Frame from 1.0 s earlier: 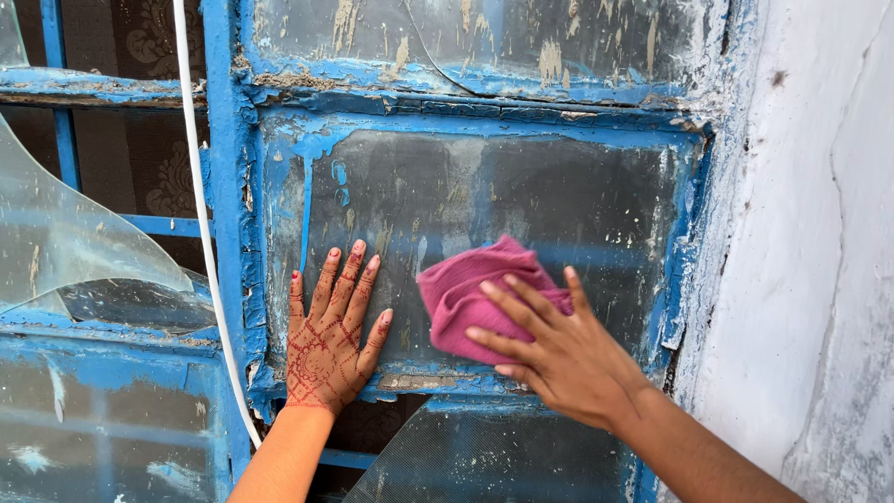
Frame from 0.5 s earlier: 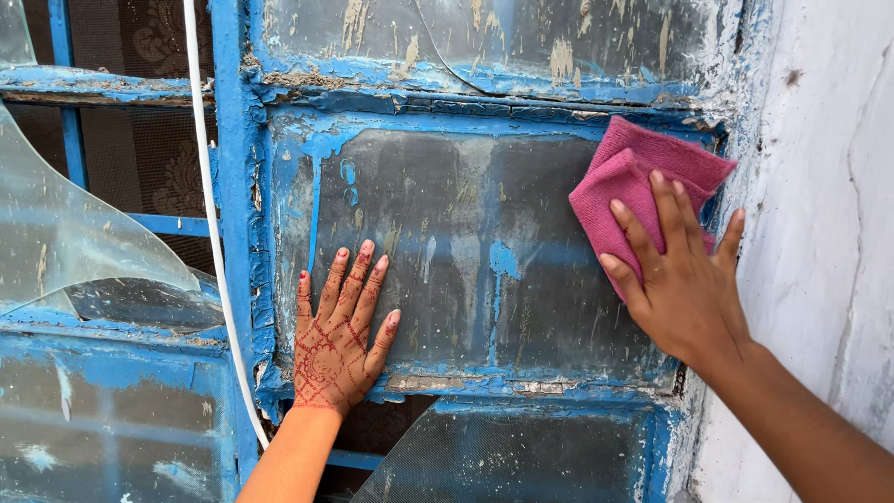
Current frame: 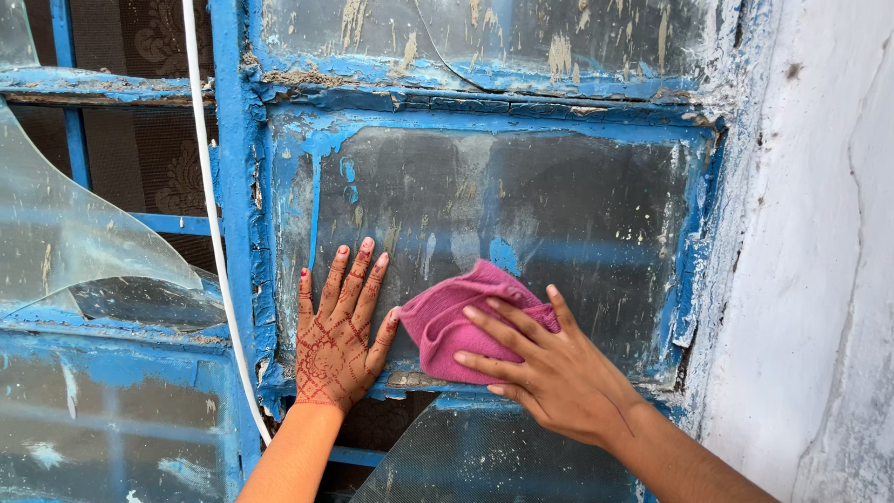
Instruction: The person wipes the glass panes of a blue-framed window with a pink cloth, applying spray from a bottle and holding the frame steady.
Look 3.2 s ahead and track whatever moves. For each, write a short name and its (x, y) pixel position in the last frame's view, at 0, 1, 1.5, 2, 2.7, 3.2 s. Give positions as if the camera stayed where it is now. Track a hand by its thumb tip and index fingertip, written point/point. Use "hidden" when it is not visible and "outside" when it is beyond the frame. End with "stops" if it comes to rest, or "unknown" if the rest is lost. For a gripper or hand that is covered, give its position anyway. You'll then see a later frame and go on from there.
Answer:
pink cloth: (475, 321) (497, 287) (474, 300) (528, 181) (388, 216) (416, 299)
left hand: (396, 310)/(382, 253) (398, 312)/(384, 254) (399, 312)/(388, 255) (395, 308)/(351, 249) (364, 312)/(287, 254) (393, 319)/(332, 252)
right hand: (489, 392)/(453, 354) (499, 363)/(471, 312) (480, 367)/(451, 321) (470, 233)/(489, 169) (355, 289)/(337, 231) (439, 372)/(384, 344)

